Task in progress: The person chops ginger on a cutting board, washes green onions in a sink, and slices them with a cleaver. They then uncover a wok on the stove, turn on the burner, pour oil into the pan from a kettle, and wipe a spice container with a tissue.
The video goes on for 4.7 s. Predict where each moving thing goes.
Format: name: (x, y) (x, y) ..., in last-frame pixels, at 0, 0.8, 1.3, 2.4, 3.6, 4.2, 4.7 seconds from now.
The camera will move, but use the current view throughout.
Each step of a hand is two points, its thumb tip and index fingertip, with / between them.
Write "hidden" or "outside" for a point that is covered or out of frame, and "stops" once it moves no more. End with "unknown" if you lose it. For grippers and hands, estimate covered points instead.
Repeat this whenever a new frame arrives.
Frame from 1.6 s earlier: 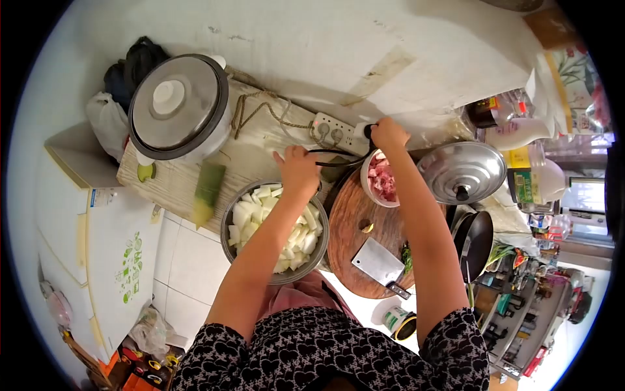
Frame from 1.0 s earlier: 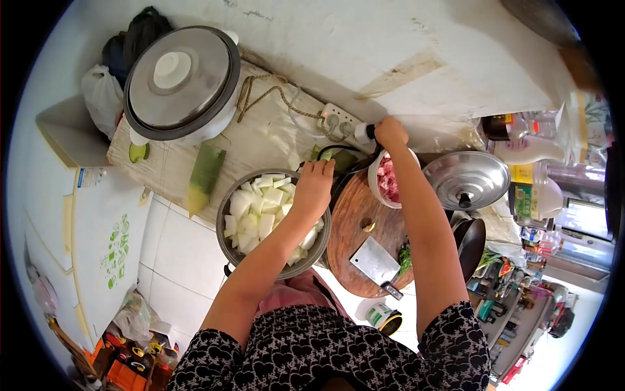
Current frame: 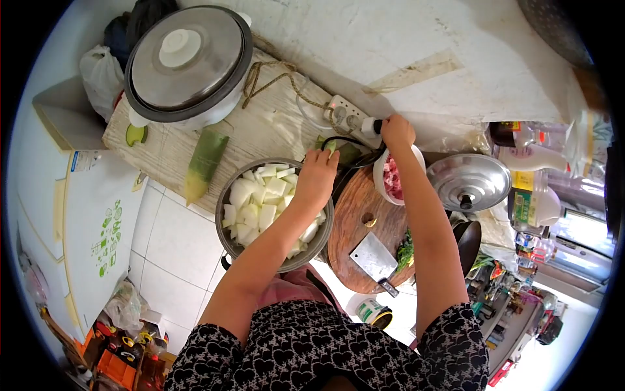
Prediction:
left hand: (323, 171)/(335, 152) (314, 168)/(324, 145) (301, 146)/(307, 132) (286, 161)/(290, 144) (186, 187)/(184, 192) (309, 218)/(311, 214) (372, 258)/(373, 254)
right hand: (386, 121)/(389, 124) (375, 125)/(384, 126) (365, 123)/(379, 122) (367, 121)/(375, 121) (352, 206)/(351, 196) (381, 290)/(390, 277) (408, 293)/(414, 290)

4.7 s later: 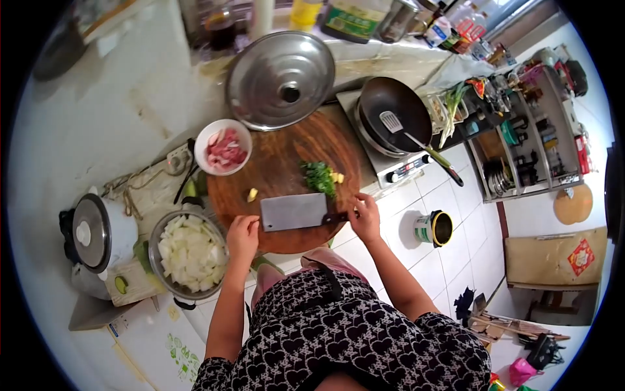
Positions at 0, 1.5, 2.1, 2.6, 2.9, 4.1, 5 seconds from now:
slotted metal spatula with green handle: (410, 138) (410, 138) (410, 138) (410, 138) (407, 137) (277, 185) (282, 189)
left hand: (257, 223)/(256, 219) (327, 197)/(325, 193) (340, 193)/(337, 189) (376, 183)/(373, 179) (382, 192)/(380, 187) (284, 226)/(275, 224) (378, 182)/(374, 174)
right hand: (351, 208)/(351, 200) (392, 180)/(400, 177) (394, 178)/(400, 179) (446, 156)/(451, 149) (435, 158)/(437, 154) (313, 234)/(308, 237) (423, 184)/(426, 190)

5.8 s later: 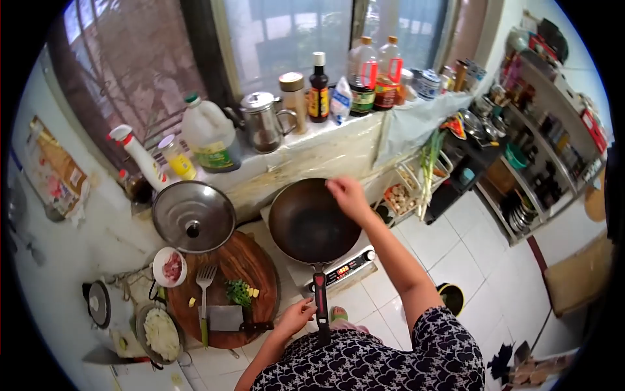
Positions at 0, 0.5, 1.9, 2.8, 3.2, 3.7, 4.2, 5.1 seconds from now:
stainless steel oil kettle: (262, 122) (262, 122) (369, 217) (366, 214) (370, 220) (370, 211) (354, 188) (246, 243)
left hand: (315, 308)/(313, 300) (279, 322)/(274, 314) (371, 248)/(359, 216) (372, 249)/(357, 217) (375, 255)/(362, 224) (373, 259)/(365, 229) (355, 268)/(359, 252) (234, 299)/(230, 294)
right hand: (330, 185)/(330, 183) (281, 107)/(282, 116) (384, 211)/(392, 223) (383, 206)/(389, 218) (386, 212)/(393, 224) (394, 209)/(401, 223) (384, 193)/(393, 211) (271, 247)/(283, 262)

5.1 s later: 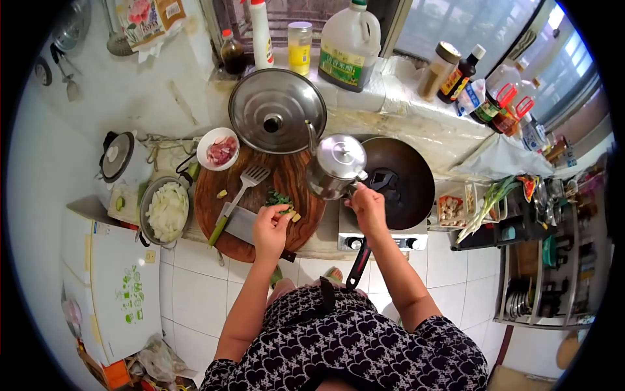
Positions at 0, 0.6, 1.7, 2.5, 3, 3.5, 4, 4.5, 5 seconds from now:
stainless steel oil kettle: (336, 166) (309, 174) (310, 178) (310, 178) (310, 178) (313, 176) (316, 178) (313, 176) (308, 179)
left hand: (288, 215)/(286, 208) (286, 218)/(285, 210) (310, 207)/(304, 198) (316, 210)/(313, 199) (317, 209)/(314, 198) (317, 193)/(307, 168) (316, 201)/(315, 180) (301, 184)/(299, 152) (294, 210)/(290, 184)
right hand: (360, 184)/(363, 206) (317, 194)/(314, 211) (367, 250)/(389, 233) (364, 243)/(366, 248) (362, 247)/(368, 251) (366, 249)/(370, 252) (373, 249)/(379, 247) (393, 254)/(398, 250) (333, 216)/(335, 209)

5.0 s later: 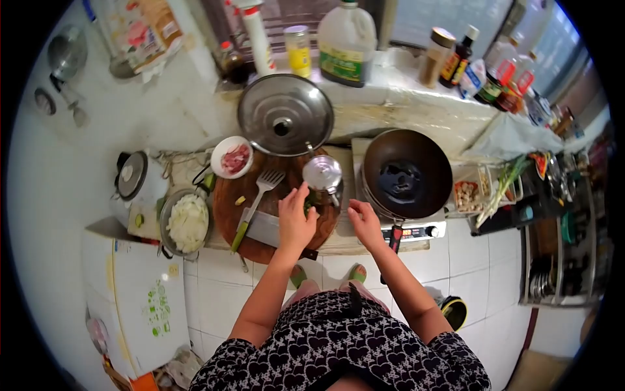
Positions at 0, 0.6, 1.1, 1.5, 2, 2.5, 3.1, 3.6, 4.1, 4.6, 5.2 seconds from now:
white paper tissue: (154, 71) (154, 71) (152, 75) (181, 87) (339, 188) (340, 153) (326, 150) (332, 156) (339, 152) (350, 168) (319, 142)
left hand: (311, 208)/(305, 183) (241, 215)/(239, 210) (155, 72)/(154, 80) (196, 114)/(198, 113) (336, 218)/(336, 207) (325, 171)/(309, 163) (327, 167)/(309, 158) (319, 164)/(308, 158) (339, 189)/(304, 180) (334, 183)/(303, 164) (307, 184)/(303, 184)
right hand: (351, 210)/(352, 203) (331, 198)/(329, 202) (352, 213)/(358, 202) (359, 234)/(362, 227) (359, 202)/(356, 194) (340, 185)/(332, 172) (335, 175)/(330, 162) (338, 165)/(332, 156) (342, 159)/(345, 151) (353, 179)/(352, 172) (325, 153)/(318, 146)

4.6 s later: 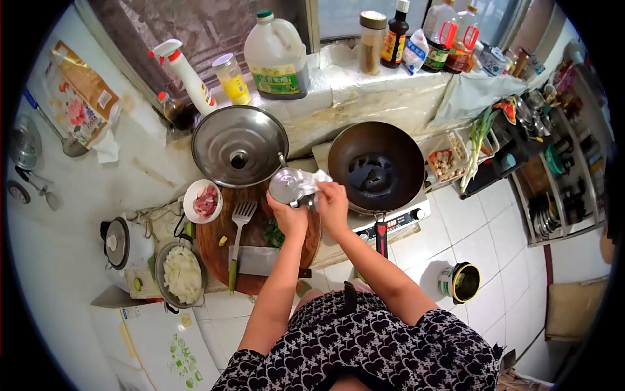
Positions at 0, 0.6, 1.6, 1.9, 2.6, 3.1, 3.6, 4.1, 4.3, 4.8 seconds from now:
white paper tissue: (312, 183) (276, 166) (263, 171) (259, 198) (277, 171) (282, 169) (278, 172) (276, 208) (260, 193) (286, 191)
left hand: (303, 201)/(267, 191) (279, 208)/(275, 209) (279, 203)/(273, 197) (284, 205)/(275, 200) (277, 205)/(273, 199) (277, 205)/(274, 201) (276, 205)/(273, 201) (282, 199)/(276, 202) (284, 199)/(280, 201) (280, 202)/(275, 199)
right hand: (320, 193)/(317, 185) (285, 175)/(276, 169) (269, 193)/(271, 191) (269, 213)/(268, 213) (282, 169)/(279, 166) (284, 173)/(286, 169) (281, 174)/(285, 172) (281, 226)/(285, 201) (262, 210)/(267, 186) (288, 204)/(294, 180)

